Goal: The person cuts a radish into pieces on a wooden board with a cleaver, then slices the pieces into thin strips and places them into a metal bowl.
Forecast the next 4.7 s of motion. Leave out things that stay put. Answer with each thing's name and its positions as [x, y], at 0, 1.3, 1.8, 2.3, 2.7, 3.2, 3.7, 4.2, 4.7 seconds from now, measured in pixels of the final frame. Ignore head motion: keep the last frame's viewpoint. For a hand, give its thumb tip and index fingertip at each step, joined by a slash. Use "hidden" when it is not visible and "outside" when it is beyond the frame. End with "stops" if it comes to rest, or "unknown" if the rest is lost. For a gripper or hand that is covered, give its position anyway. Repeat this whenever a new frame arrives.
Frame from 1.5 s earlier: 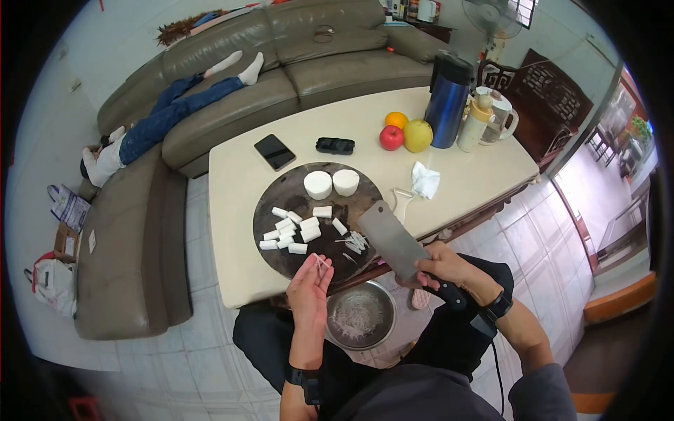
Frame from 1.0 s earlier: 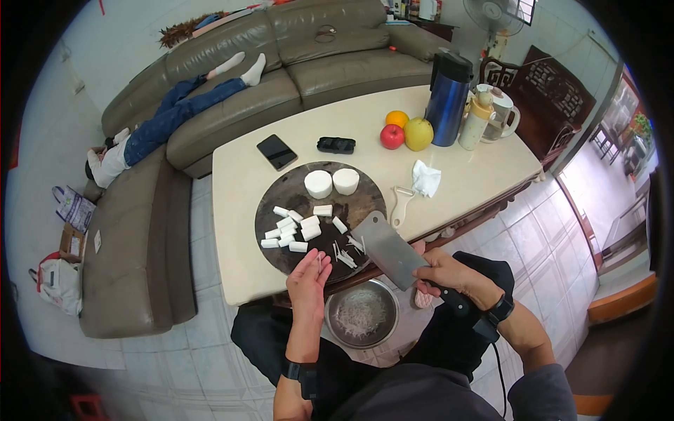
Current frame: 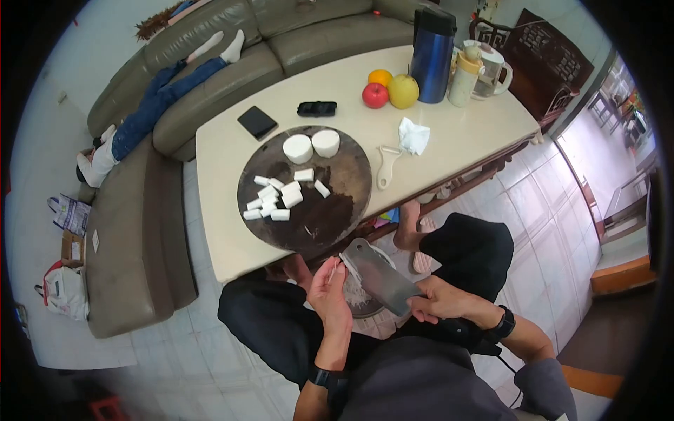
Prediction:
steel cleaver with black handle: [383, 278] [405, 266] [422, 250] [433, 234] [436, 235] stops
left hand: [339, 268]/[332, 258] [341, 282]/[330, 262] [344, 275]/[335, 260] [320, 250]/[305, 224] [318, 251]/[313, 234] [351, 274]/[349, 263] [345, 280]/[349, 260] [348, 277]/[350, 269] [328, 195]/[324, 180]
right hand: [409, 304]/[417, 314] [426, 290]/[432, 299] [441, 279]/[445, 288] [450, 268]/[451, 276] [453, 270]/[453, 278] [452, 273]/[451, 281] stops

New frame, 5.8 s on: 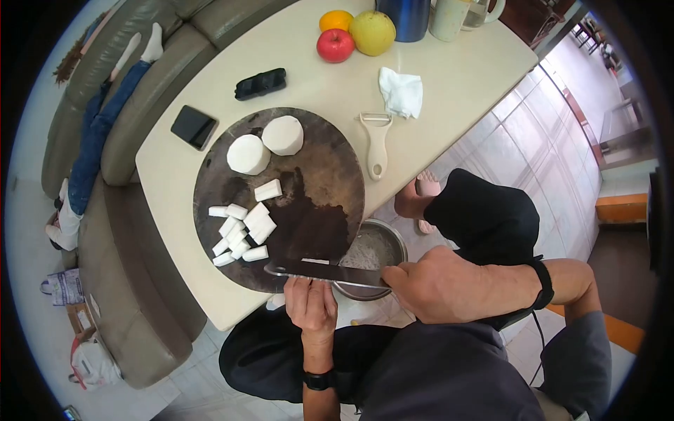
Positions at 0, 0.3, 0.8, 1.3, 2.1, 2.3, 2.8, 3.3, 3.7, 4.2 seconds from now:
steel cleaver with black handle: [337, 275] [330, 274] [328, 271] [313, 266] [352, 276] [351, 277] [326, 271] [345, 276] [352, 282] [327, 276]
right hand: [408, 298]/[406, 281] [412, 296]/[407, 277] [407, 291]/[408, 275] [387, 294]/[380, 273] [432, 302]/[433, 283] [431, 299]/[433, 283] [400, 300]/[398, 281] [424, 299]/[425, 284] [431, 302]/[433, 288] [403, 301]/[402, 284]

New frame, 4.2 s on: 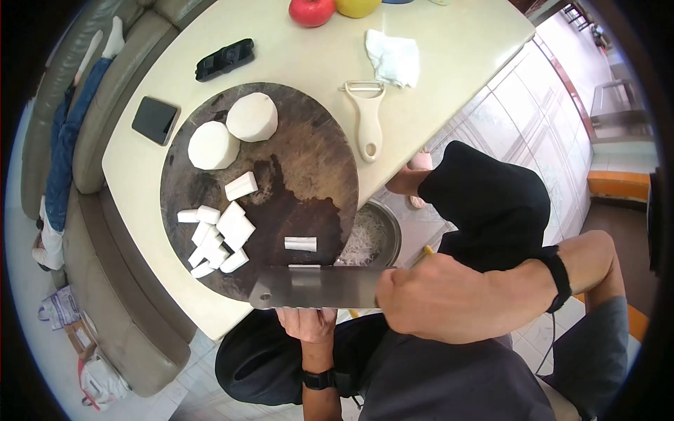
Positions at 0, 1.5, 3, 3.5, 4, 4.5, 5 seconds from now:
steel cleaver with black handle: [321, 287] [336, 293] [377, 247] [350, 293] [347, 298] [315, 283] [331, 286]
right hand: [412, 309]/[411, 292] [425, 314]/[423, 298] [471, 290]/[467, 272] [438, 322]/[437, 308] [432, 323]/[429, 301] [398, 315]/[393, 297] [420, 321]/[417, 305]

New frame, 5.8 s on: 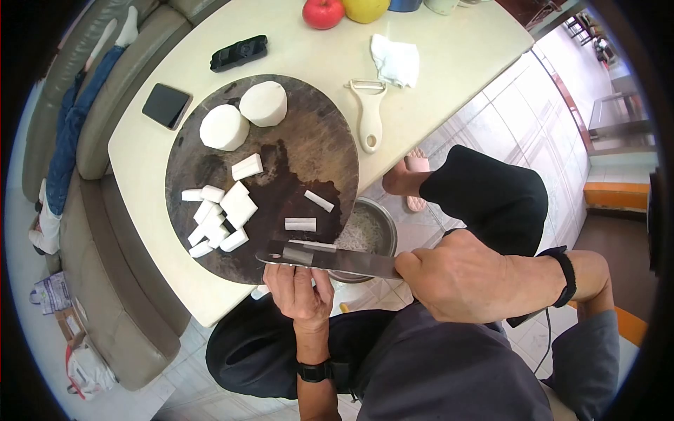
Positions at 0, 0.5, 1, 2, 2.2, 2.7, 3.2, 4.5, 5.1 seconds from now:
steel cleaver with black handle: [335, 260] [335, 262] [305, 262] [332, 216] [353, 173] [363, 154] [369, 149] [375, 212] [366, 226]
small white radish piece: [307, 244] [306, 243] [298, 242] [289, 244] [292, 239] hidden hidden hidden hidden
left hand: [308, 264]/[306, 256] [311, 264]/[306, 262] [311, 265]/[306, 259] [279, 233]/[275, 211] [274, 229]/[273, 213] [281, 208]/[280, 193] [319, 233]/[305, 211] [327, 216]/[327, 206] [327, 233]/[329, 217]
right hand: [423, 290]/[423, 272] [421, 290]/[423, 273] [387, 289]/[385, 275] [401, 243]/[416, 261] [405, 212]/[412, 231] [409, 202]/[410, 222] [411, 197]/[413, 217] [450, 256]/[450, 242] [443, 273]/[441, 252]

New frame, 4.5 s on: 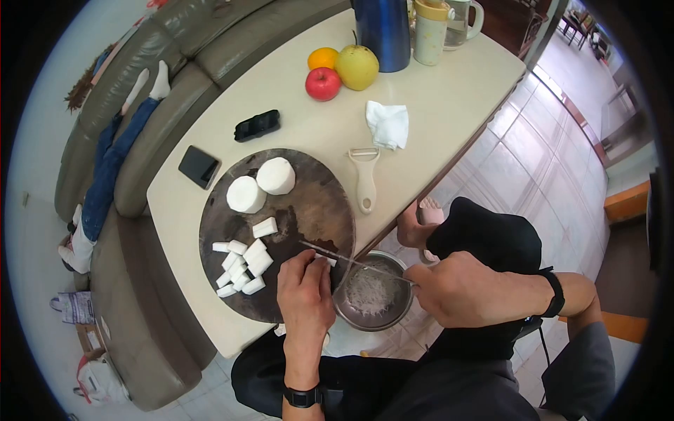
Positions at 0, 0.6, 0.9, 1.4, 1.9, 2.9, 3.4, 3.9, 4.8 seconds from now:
steel cleaver with black handle: [360, 264] [354, 276] [335, 271] [349, 267] [326, 266] [346, 275] [337, 255] [345, 267] [344, 282]
left hand: [326, 268]/[325, 260] [328, 282]/[328, 269] [327, 283]/[327, 271] [327, 282]/[327, 268] [325, 282]/[327, 268] [326, 281]/[325, 270] [326, 281]/[325, 269] [305, 293]/[292, 281] [322, 284]/[319, 275]
right hand: [428, 300]/[427, 286] [424, 314]/[421, 296] [399, 309]/[392, 285] [418, 316]/[416, 292] [391, 307]/[389, 290] [413, 318]/[417, 302] [400, 298]/[398, 284] [410, 309]/[411, 298] [418, 311]/[413, 297]

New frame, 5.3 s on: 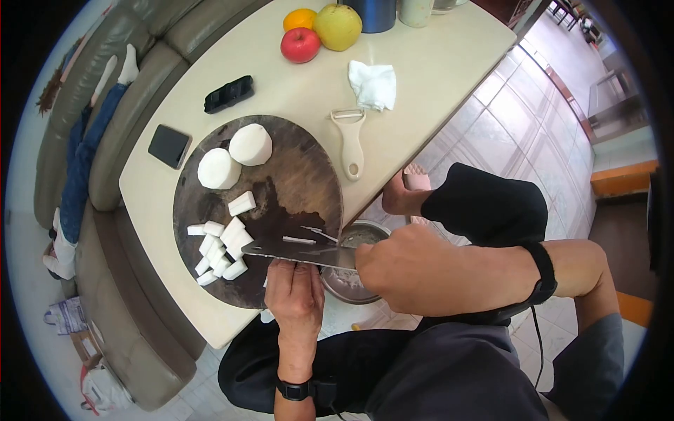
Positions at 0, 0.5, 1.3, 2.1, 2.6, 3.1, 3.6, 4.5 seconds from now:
steel cleaver with black handle: [307, 255] [336, 261] [334, 256] [324, 243] [336, 237] [334, 238] [331, 239] [320, 258]
left hand: [308, 265]/[307, 254] [306, 266]/[305, 255] [310, 261]/[306, 254] [309, 262]/[304, 255] [288, 286]/[276, 272] [258, 285]/[254, 266] [294, 264]/[301, 246] [296, 271]/[290, 259]
right hand: [391, 282]/[387, 270] [424, 288]/[418, 277] [425, 284]/[423, 273] [412, 278]/[410, 268] [415, 276]/[419, 269] [414, 272]/[414, 261] [411, 273]/[409, 261] [411, 271]/[406, 259]

